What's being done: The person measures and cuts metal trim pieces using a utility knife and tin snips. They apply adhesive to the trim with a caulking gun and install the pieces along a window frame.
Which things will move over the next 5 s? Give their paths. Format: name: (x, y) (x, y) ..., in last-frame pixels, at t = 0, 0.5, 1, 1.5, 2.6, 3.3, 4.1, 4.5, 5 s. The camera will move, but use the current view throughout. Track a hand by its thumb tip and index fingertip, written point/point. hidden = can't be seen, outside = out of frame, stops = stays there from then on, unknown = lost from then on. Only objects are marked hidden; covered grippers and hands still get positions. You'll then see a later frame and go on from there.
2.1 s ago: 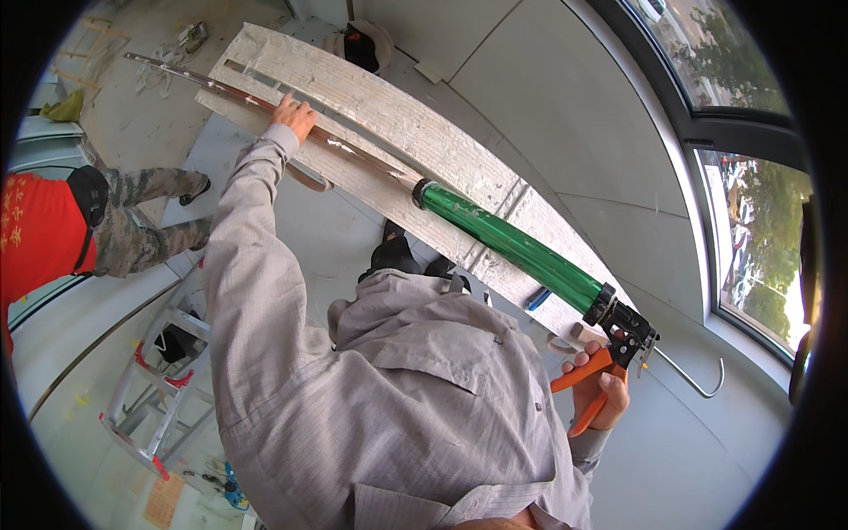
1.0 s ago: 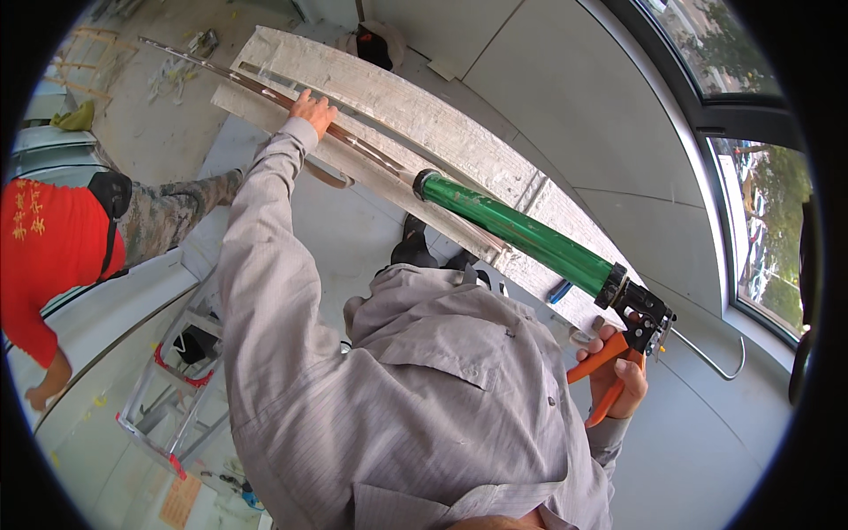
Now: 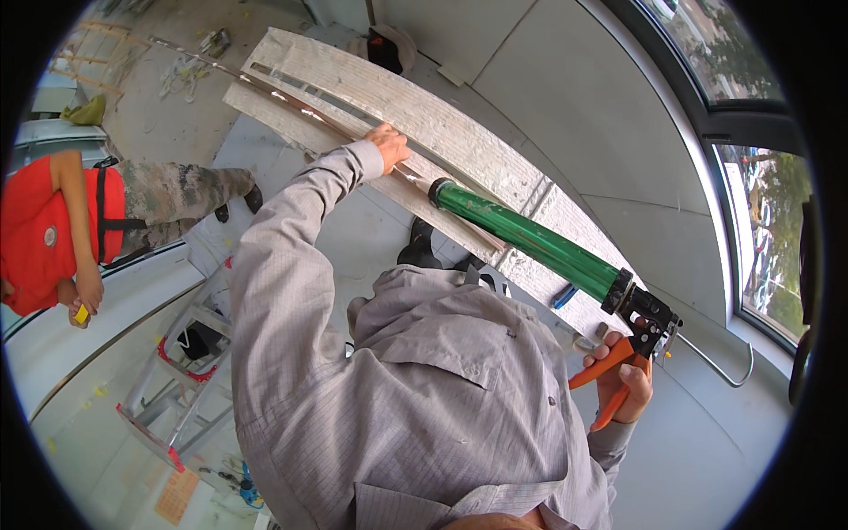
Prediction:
green caulking gun with orange handle: (574, 265) (574, 266) (581, 269) (603, 299) (603, 310) (606, 312) (618, 312) (621, 317) (637, 342)
long bronze metal trim strip: (344, 131) (343, 131) (344, 129) (356, 134) (366, 142) (368, 142) (366, 143) (365, 144) (361, 138)
left hand: (389, 164)/(396, 159) (386, 157)/(395, 156) (373, 144)/(385, 145) (375, 143)/(380, 146) (375, 142)/(378, 145) (375, 142)/(377, 145) (371, 143)/(376, 145) stops
right hand: (628, 369)/(626, 324) (628, 364)/(632, 321) (635, 371)/(638, 324) (651, 392)/(654, 354) (654, 390)/(643, 371) (654, 387)/(646, 368) (694, 398)/(675, 382) (699, 402)/(680, 384) (689, 460)/(678, 433)

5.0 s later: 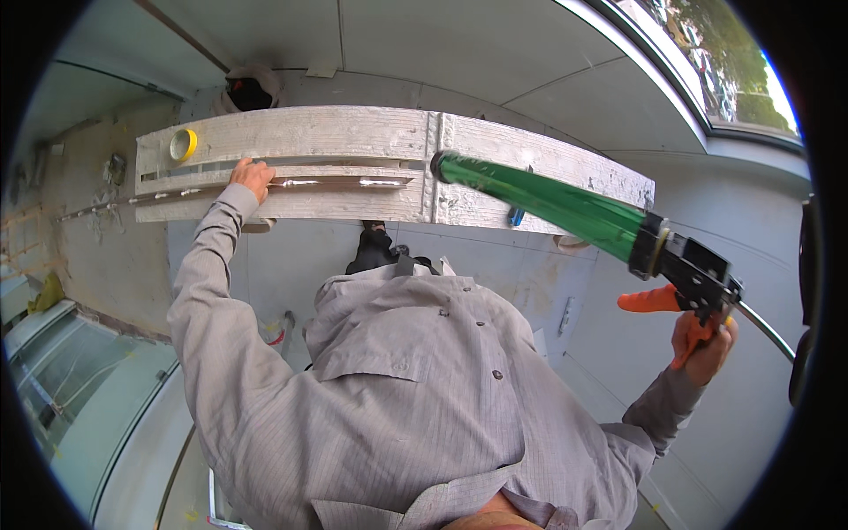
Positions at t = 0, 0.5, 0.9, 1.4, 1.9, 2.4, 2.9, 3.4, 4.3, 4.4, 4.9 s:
green caulking gun with orange handle: (603, 225) (731, 400) (674, 428) (584, 362) (560, 294) (540, 257) (529, 251) (527, 243) (585, 279) (594, 281) (555, 264)
long bronze metal trim strip: (257, 182) (285, 161) (376, 120) (448, 131) (462, 134) (459, 158) (438, 171) (440, 171) (429, 143) (428, 134) (384, 44)
left hand: (261, 181)/(269, 178) (285, 167)/(296, 155) (379, 132)/(388, 121) (449, 144)/(460, 134) (462, 145)/(473, 136) (455, 169)/(470, 154) (434, 184)/(446, 168) (434, 184)/(447, 168) (482, 148)/(490, 141) (488, 139)/(496, 131) (517, 45)/(527, 25)
right hand: (726, 328)/(700, 302) (679, 464)/(692, 446) (628, 467)/(625, 466) (580, 373)/(578, 378) (556, 309)/(556, 301) (540, 269)/(537, 263) (529, 265)/(526, 262) (526, 259)/(522, 259) (595, 299)/(593, 290) (606, 294)/(606, 286) (631, 253)/(622, 239)

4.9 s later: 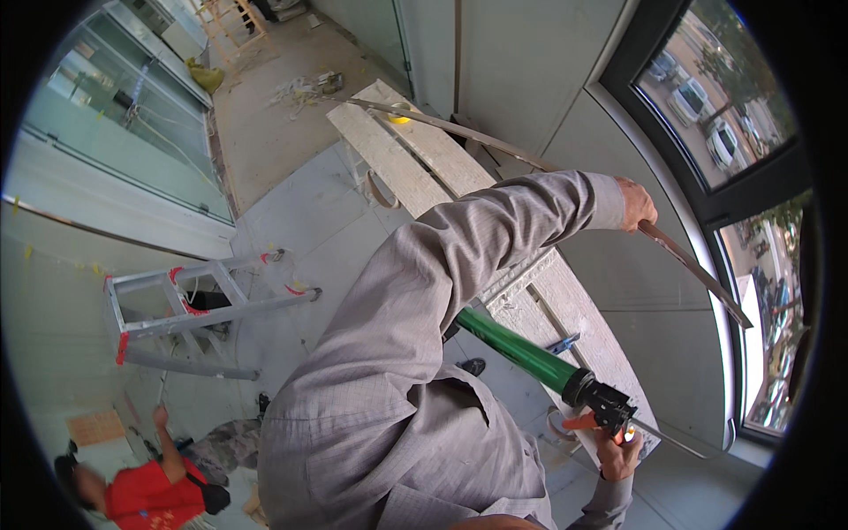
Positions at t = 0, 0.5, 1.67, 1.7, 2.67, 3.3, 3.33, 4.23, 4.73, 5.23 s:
green caulking gun with orange handle: (546, 368) (462, 196) (482, 227) stops
long bronze metal trim strip: (563, 172) (572, 171) (569, 233) (571, 233) (642, 313) (689, 332) (688, 331) (697, 322) stops
left hand: (631, 232)/(647, 225) (643, 238)/(660, 233) (635, 347)/(657, 334) (616, 336)/(637, 323) (458, 107)/(471, 108) (572, 145)/(573, 155) (578, 149)/(577, 159) (623, 171)/(616, 179) stops
right hand: (599, 433)/(601, 418) (532, 286)/(533, 297) (576, 246)/(586, 228) (582, 248)/(591, 231) (689, 367)/(683, 357) (721, 399)/(714, 399) (721, 397)/(714, 397) (723, 384)/(716, 388) stops

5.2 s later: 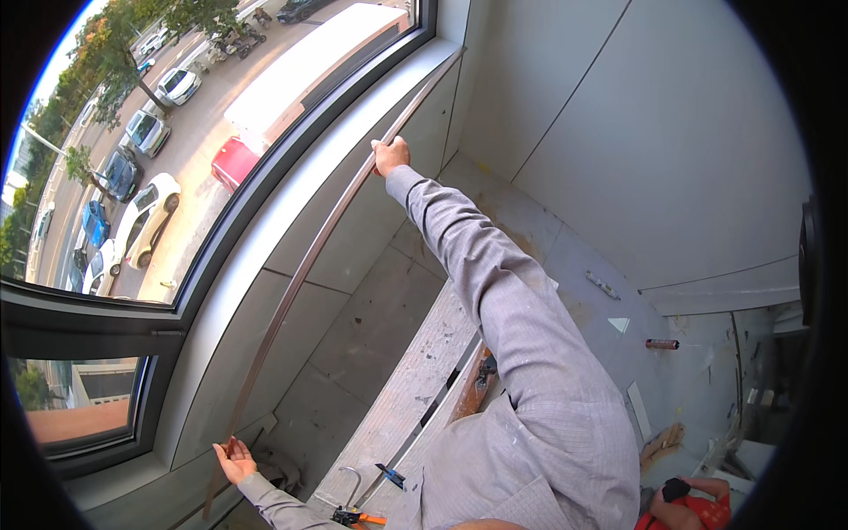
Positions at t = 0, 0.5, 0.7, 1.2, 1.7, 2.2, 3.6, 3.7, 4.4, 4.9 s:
long bronze metal trim strip: (301, 276) (292, 274) (283, 285) (243, 313) (242, 301) (242, 302) (243, 306) (243, 307) (234, 326) (232, 338)
left hand: (212, 445)/(222, 446) (205, 438)/(215, 440) (208, 429)/(216, 429) (193, 405)/(201, 405) (191, 385)/(200, 384) (192, 384)/(200, 383) (190, 388)/(198, 387) (191, 388)/(199, 388) (178, 429)/(188, 426) (181, 437)/(181, 449)
right hand: (371, 141)/(383, 145) (368, 138)/(380, 141) (375, 142)/(383, 149) (358, 135)/(362, 144) (355, 130)/(357, 140) (355, 131)/(358, 140) (359, 134)/(364, 143) (359, 134)/(364, 144) (362, 132)/(366, 142) (367, 129)/(371, 139)

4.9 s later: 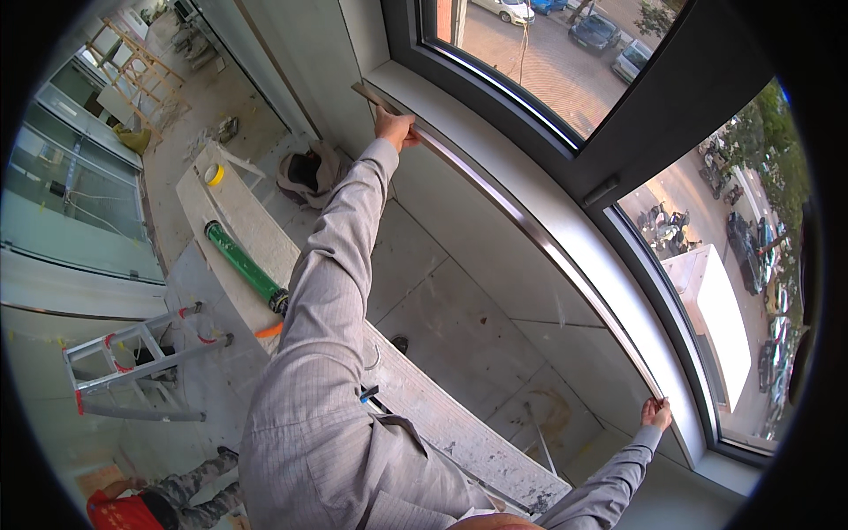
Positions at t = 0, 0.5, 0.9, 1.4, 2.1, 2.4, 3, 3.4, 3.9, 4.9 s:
long bronze metal trim strip: (543, 241) (549, 263) (576, 312) (546, 402) (369, 437) (290, 392) (170, 364) (81, 387) hidden hidden
left hand: (414, 115)/(393, 106) (394, 119)/(398, 127) (355, 103)/(356, 112) (276, 184)/(291, 183) (197, 223)/(214, 224) (189, 281)/(211, 286) (50, 304)/(64, 301) unknown
right hand: (669, 397)/(661, 399) (662, 400)/(655, 396) (660, 401)/(652, 403) (612, 463)/(612, 455) (484, 520)/(482, 511) (436, 514)/(428, 505) (358, 460)/(351, 460) (338, 439)/(338, 446) (228, 404)/(230, 411) (209, 436)/(212, 436)

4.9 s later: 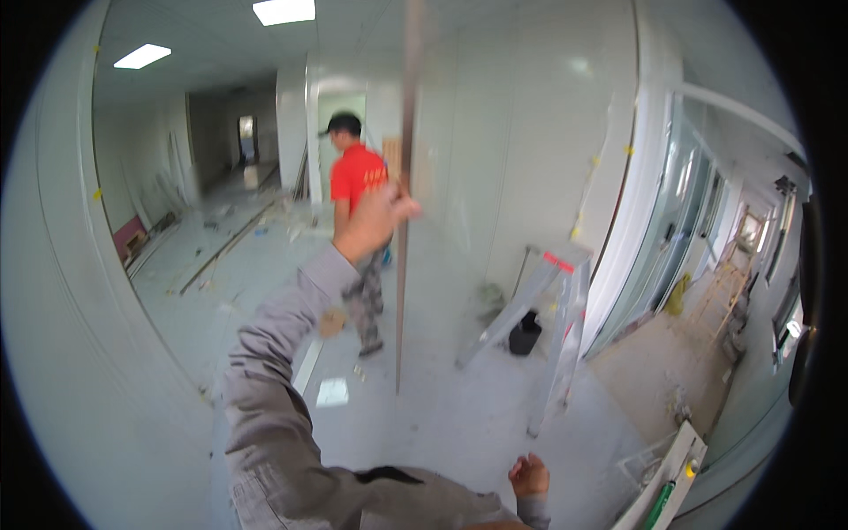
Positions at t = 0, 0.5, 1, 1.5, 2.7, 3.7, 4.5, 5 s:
long bronze metal trim strip: (405, 185) (234, 208) (209, 222) (238, 236) (219, 248) (204, 210) (189, 218) (190, 229)
left hand: (411, 203)/(402, 201) (219, 139)/(225, 129) (206, 183)/(214, 183) (236, 229)/(240, 237) (221, 245)/(222, 250) (207, 214)/(208, 217) (192, 215)/(191, 218) (196, 231)/(195, 234)
right hand: (531, 454)/(529, 456) (475, 412)/(473, 416) (397, 362)/(396, 365) (359, 289)/(359, 292) (236, 212)/(236, 217) (200, 200)/(198, 203) (186, 206)/(186, 209) (188, 223)/(189, 226)

